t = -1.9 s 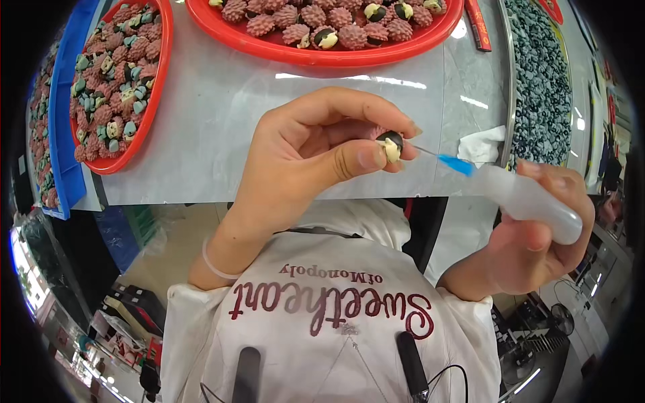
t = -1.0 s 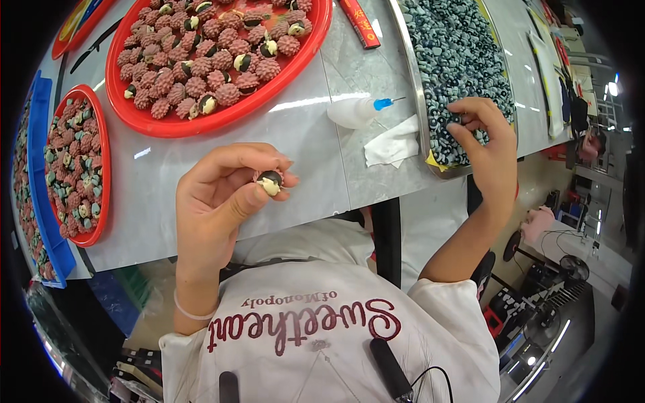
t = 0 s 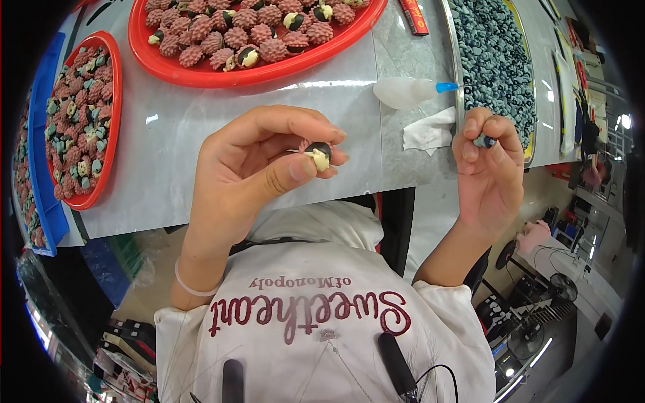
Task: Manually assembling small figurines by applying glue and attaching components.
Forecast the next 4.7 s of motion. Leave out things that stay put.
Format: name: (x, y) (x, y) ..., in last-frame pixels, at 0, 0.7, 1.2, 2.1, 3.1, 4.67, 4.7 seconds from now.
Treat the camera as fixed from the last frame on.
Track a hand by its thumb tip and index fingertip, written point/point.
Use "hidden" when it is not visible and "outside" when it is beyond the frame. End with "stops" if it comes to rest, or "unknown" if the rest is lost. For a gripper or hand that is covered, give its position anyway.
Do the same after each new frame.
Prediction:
small blue-gray figurine body: (485, 141) (444, 148) (360, 158) (346, 155) hidden hidden hidden
left hand: (317, 163)/(320, 131) (315, 163)/(324, 125) (313, 167)/(321, 126) (325, 171)/(321, 137) (79, 91)/(77, 74) (91, 107)/(60, 98) (89, 109)/(59, 100)
right hand: (496, 154)/(484, 122) (460, 160)/(438, 122) (359, 174)/(383, 137) (351, 155)/(358, 150) (340, 128)/(331, 107) stops

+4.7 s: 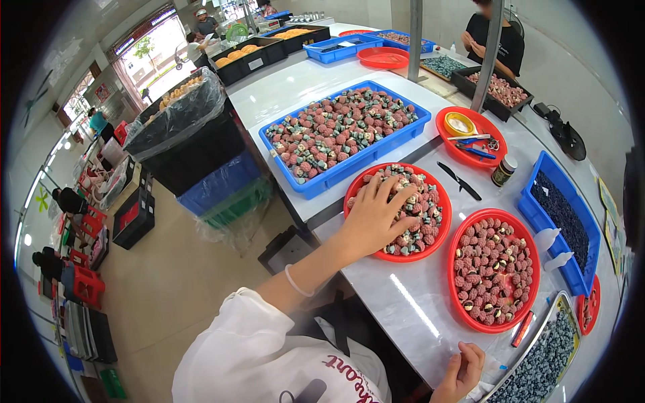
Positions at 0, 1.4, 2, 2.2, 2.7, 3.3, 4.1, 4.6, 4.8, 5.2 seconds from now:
left hand: (413, 221)/(413, 188) (406, 223)/(398, 184) (414, 219)/(414, 185) (414, 217)/(415, 183) (409, 214)/(409, 185) (406, 214)/(408, 189) (407, 216)/(407, 191) (407, 214)/(406, 192) (407, 211)/(401, 184) (409, 214)/(403, 193)

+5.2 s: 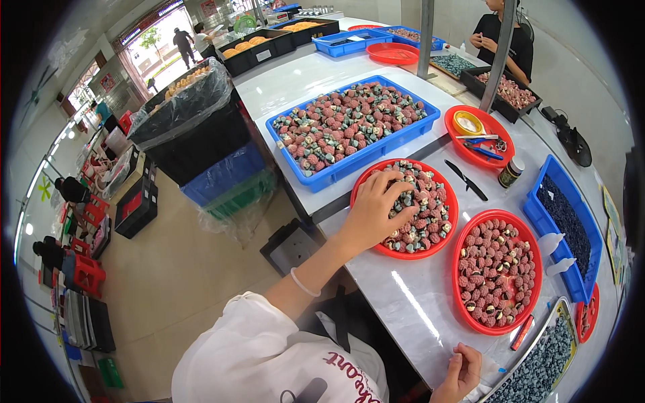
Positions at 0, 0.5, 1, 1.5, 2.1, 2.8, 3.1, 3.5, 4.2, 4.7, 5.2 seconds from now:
left hand: (415, 212)/(410, 190) (413, 209)/(405, 181) (415, 218)/(405, 184) (415, 220)/(408, 185) (419, 219)/(421, 187) (423, 216)/(416, 184) (426, 220)/(426, 192) (422, 219)/(429, 192) (421, 224)/(427, 195) stops

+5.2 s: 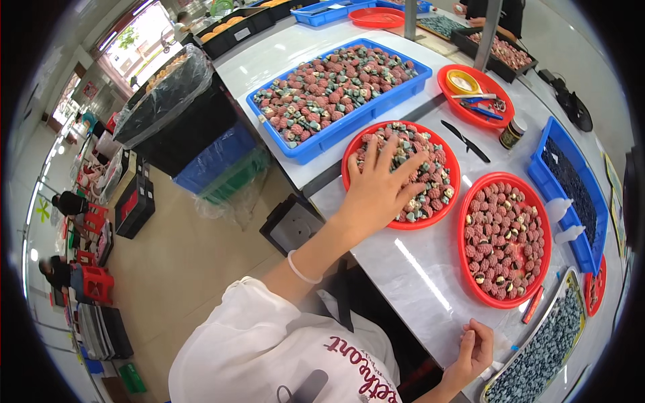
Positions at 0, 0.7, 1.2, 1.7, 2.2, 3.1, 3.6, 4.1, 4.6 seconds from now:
translucent glue bottle with blue needle tip: (501, 345) (501, 345) (501, 345) (499, 334) (510, 352) (502, 348) (519, 343) (501, 329) (501, 329)
left hand: (418, 186)/(421, 156) (397, 184)/(405, 153) (484, 244)/(485, 233) (471, 314)/(478, 306) (473, 316)/(477, 307) (470, 324)/(476, 313) (467, 316)/(475, 310) (465, 313)/(467, 303) (464, 315)/(469, 306)
right hand: (471, 330)/(472, 323) (466, 330)/(469, 320) (463, 339)/(464, 332) (489, 334)/(504, 326) (501, 363)/(524, 348) (498, 363)/(517, 347) (512, 348)/(530, 350) (518, 368)/(534, 360) (517, 371)/(522, 367)

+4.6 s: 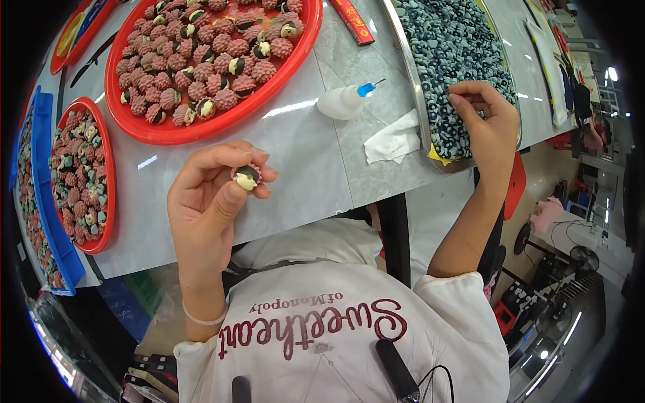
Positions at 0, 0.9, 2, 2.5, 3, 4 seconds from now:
figurine head with pink bumpy cap: (246, 177) (252, 181) (257, 197) (269, 184) hidden hidden
small blue-gray figurine body: hidden (449, 127) (269, 195) (285, 181) hidden hidden
left hand: (236, 187)/(242, 155) (245, 193)/(251, 156) (254, 210)/(256, 171) (269, 192)/(263, 157) (95, 178)/(81, 162) (90, 162)/(75, 155)
right hand: (455, 98)/(455, 89) (472, 133)/(446, 101) (277, 200)/(280, 191) (294, 187)/(290, 185) (308, 193)/(309, 165) (314, 154)/(310, 153)

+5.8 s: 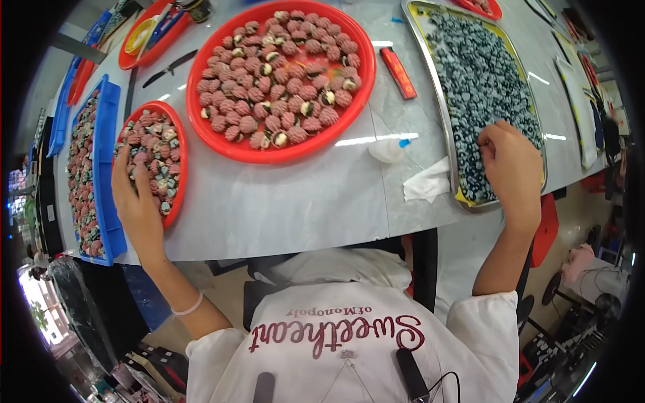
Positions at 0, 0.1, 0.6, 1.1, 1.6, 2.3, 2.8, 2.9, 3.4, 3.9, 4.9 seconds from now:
left hand: (138, 162)/(127, 147) (139, 166)/(127, 147) (144, 166)/(128, 151) (160, 161)/(132, 145) (157, 162)/(130, 146) (164, 155)/(135, 140) unknown
right hand: (495, 145)/(492, 140) (495, 146)/(493, 142) (497, 148)/(501, 149) (507, 130)/(507, 125) (507, 121)/(502, 117) (505, 123)/(504, 117) (503, 125)/(502, 117) (501, 128)/(500, 119) (493, 118)/(498, 111) (498, 114)/(499, 107) (491, 96)/(488, 85)

